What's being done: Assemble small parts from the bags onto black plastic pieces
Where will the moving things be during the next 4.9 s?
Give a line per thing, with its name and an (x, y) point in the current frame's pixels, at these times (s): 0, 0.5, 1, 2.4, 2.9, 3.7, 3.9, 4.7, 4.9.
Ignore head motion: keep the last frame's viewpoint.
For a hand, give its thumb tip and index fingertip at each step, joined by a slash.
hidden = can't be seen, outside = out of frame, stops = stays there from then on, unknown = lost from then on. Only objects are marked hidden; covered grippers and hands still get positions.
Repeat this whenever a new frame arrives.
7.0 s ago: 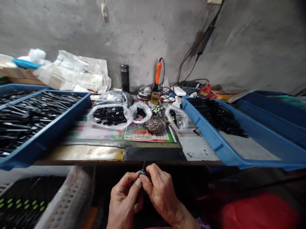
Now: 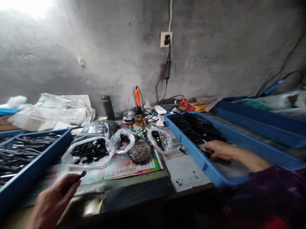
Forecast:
black plastic piece with round end: hidden hidden hidden (118, 151) (119, 200) (115, 219) (117, 220) (119, 224) (118, 223)
long black plastic piece: (207, 153) (204, 144) hidden (200, 161) (158, 202) (134, 228) outside outside outside
right hand: (205, 140)/(210, 146) (204, 149)/(209, 152) unknown

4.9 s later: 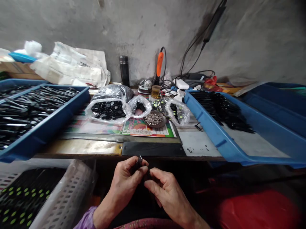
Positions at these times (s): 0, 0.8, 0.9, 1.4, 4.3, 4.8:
black plastic piece with round end: (138, 163) (141, 166) (142, 169) (146, 171) hidden hidden
left hand: (148, 167)/(148, 169) (142, 167)/(142, 176) (143, 171)/(143, 179) (150, 173)/(151, 178) unknown
right hand: (144, 179)/(146, 187) (145, 177)/(143, 174) (145, 177)/(143, 172) (144, 178)/(142, 172) (119, 115)/(122, 113) (119, 118)/(121, 117)

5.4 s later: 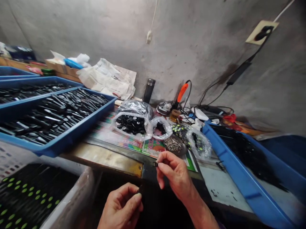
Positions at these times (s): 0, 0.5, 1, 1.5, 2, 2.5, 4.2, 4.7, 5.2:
black plastic piece with round end: (141, 190) (160, 206) (172, 216) (175, 225) (175, 227) (176, 228) (169, 198) (161, 190) (158, 194)
long black plastic piece: (142, 188) (161, 204) (173, 214) (177, 225) (178, 226) (178, 226) (173, 193) (164, 185) (162, 188)
small black round disc: (156, 164) (169, 195) (176, 207) (178, 221) (178, 224) (178, 225) (170, 197) (161, 189) (159, 192)
left hand: (145, 193)/(142, 202) (168, 209)/(158, 217) (176, 217)/(168, 225) outside outside outside (178, 202)/(168, 215) (168, 194)/(160, 205) (165, 198)/(157, 209)
right hand: (158, 163)/(158, 164) (174, 193)/(173, 194) (179, 199)/(177, 204) (182, 214)/(181, 220) (186, 220)/(179, 220) (178, 212)/(175, 219) (186, 162)/(183, 156) (181, 154)/(177, 155) (179, 179)/(178, 183)

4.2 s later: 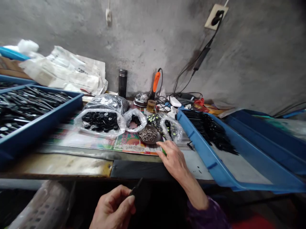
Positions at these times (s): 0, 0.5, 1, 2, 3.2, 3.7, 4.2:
black plastic piece with round end: (134, 190) (127, 184) (120, 190) (130, 188) (134, 191) (140, 205) (135, 198)
long black plastic piece: (138, 184) (131, 178) (125, 183) (133, 182) (136, 186) (141, 203) (140, 191)
small black round disc: (135, 189) (128, 183) (121, 188) (130, 187) (134, 190) (140, 203) (135, 197)
tiny metal pin: hidden hidden (141, 172) (130, 191) hidden hidden hidden
left hand: (139, 193)/(134, 207) (131, 187)/(127, 199) (124, 194)/(122, 205) (134, 194)/(132, 202) (140, 202)/(134, 214) (144, 211)/(138, 224) (141, 206)/(134, 217)
right hand: (159, 150)/(156, 144) (154, 143)/(151, 145) (144, 169)/(143, 173) (134, 193)/(131, 200) (133, 191)/(136, 202) (141, 188)/(140, 203) (135, 194)/(134, 196)

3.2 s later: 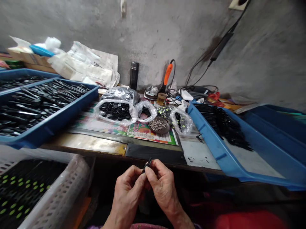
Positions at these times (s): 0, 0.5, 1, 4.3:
black plastic piece with round end: (146, 167) (152, 176) (148, 172) hidden
long black plastic piece: (149, 163) (153, 175) (152, 167) hidden
small black round disc: (147, 165) (152, 175) (148, 171) hidden
left hand: (153, 172)/(146, 183) (156, 179)/(150, 189) (153, 175)/(146, 186) unknown
right hand: (146, 167)/(148, 175) (153, 164)/(151, 176) (148, 168)/(146, 171) (220, 195)/(216, 200)

